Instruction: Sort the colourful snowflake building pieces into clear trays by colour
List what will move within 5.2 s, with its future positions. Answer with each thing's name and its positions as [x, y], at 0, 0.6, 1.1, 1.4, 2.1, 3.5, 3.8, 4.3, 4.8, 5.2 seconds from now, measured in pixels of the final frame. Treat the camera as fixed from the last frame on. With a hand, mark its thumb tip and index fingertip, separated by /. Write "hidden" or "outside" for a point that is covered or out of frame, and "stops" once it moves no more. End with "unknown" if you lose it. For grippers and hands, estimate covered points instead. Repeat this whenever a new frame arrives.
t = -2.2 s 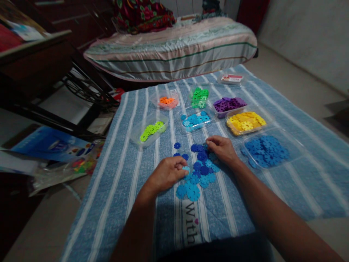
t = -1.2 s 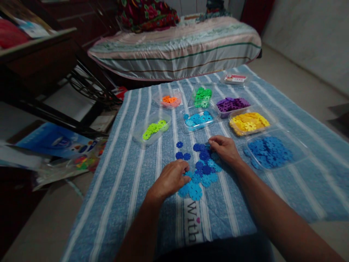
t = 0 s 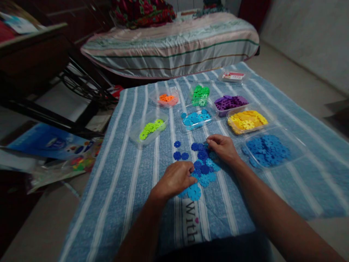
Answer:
light blue snowflake piece: [195, 176] [196, 179] [195, 155] hidden hidden hidden hidden hidden hidden hidden
light blue snowflake piece: [182, 191] [182, 191] [182, 191] [182, 191] [181, 191] [186, 126] hidden hidden hidden hidden
light blue snowflake piece: hidden hidden hidden hidden hidden [180, 185] [180, 185] [180, 185] [188, 147] hidden
left hand: [194, 180]/[192, 178] [194, 182]/[191, 182] [196, 153]/[191, 155] [192, 143]/[189, 144] [181, 195]/[183, 192] [184, 135]/[183, 133] [185, 156]/[184, 158] [179, 188]/[176, 188] [188, 148]/[184, 148] [187, 156]/[186, 155]

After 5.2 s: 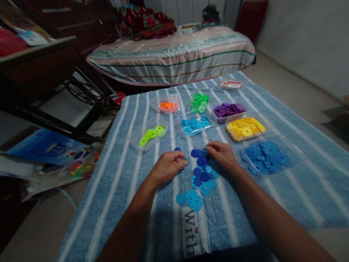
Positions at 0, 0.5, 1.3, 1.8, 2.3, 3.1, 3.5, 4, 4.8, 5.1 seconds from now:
left hand: [188, 163]/[186, 162] [179, 202]/[178, 200] [180, 205]/[177, 204] [187, 176]/[181, 180] [193, 168]/[191, 167] [191, 194]/[190, 189] [191, 193]/[189, 189] [191, 193]/[189, 190] [194, 203]/[191, 190] [195, 211]/[194, 192]

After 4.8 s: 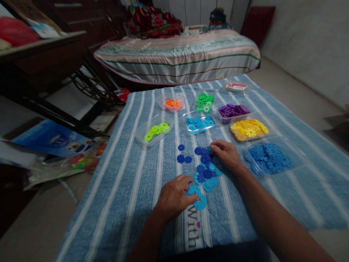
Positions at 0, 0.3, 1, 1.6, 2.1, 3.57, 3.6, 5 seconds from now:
light blue snowflake piece: [194, 191] [196, 194] [197, 194] [191, 122] hidden hidden hidden hidden
left hand: [196, 197]/[194, 185] [197, 206]/[196, 187] [196, 198]/[194, 201] [193, 128]/[190, 128] [197, 170]/[195, 173] [200, 149]/[198, 151] [200, 152]/[198, 154] [200, 179]/[199, 176]

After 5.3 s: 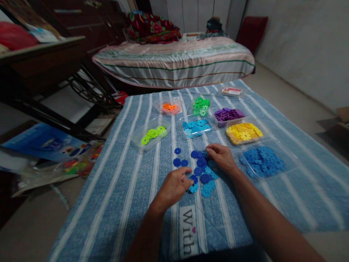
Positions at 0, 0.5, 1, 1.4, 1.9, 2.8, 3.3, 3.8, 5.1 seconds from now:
light blue snowflake piece: [193, 187] [191, 158] hidden hidden hidden hidden hidden hidden hidden
light blue snowflake piece: hidden hidden hidden [197, 172] [197, 170] [189, 132] hidden hidden hidden
dark blue snowflake piece: hidden [198, 172] [198, 172] [198, 172] [198, 172] [198, 172] [197, 173] [196, 173] [191, 176]
light blue snowflake piece: hidden hidden hidden hidden hidden hidden [198, 170] [199, 171] [189, 133]
left hand: [194, 181]/[194, 174] [189, 157]/[187, 153] [198, 171]/[197, 169] [198, 176]/[198, 172] [200, 175]/[197, 177] [191, 139]/[188, 135] [201, 173]/[198, 170] [194, 175]/[197, 171] [192, 133]/[188, 129]
right hand: [207, 150]/[206, 152] [207, 150]/[205, 151] [207, 149]/[205, 151] [207, 149]/[205, 151] [207, 150]/[205, 151] [207, 149]/[205, 151] [207, 149]/[205, 151] [213, 145]/[211, 147] [212, 144]/[210, 147]

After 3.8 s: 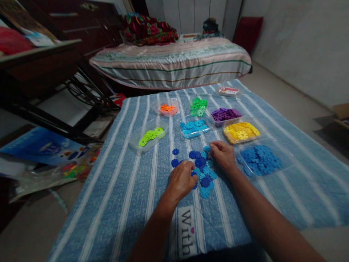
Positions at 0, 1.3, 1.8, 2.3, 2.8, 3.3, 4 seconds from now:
light blue snowflake piece: [197, 172] [186, 134] hidden hidden hidden hidden hidden
left hand: [193, 176]/[196, 171] [189, 134]/[185, 130] [205, 162]/[204, 157] [189, 162]/[191, 157] [206, 157]/[203, 155] [200, 144]/[199, 146] [207, 148]/[205, 146]

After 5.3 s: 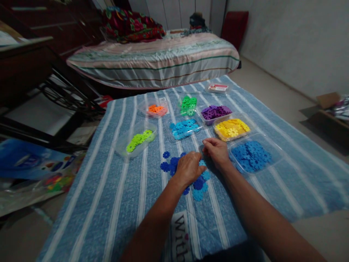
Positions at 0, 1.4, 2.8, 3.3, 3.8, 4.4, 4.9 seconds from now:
left hand: [203, 167]/[202, 164] [194, 152]/[195, 155] [196, 168]/[204, 165] [199, 169]/[204, 167] [193, 162]/[195, 157] [198, 158]/[201, 155] [196, 158]/[199, 158]

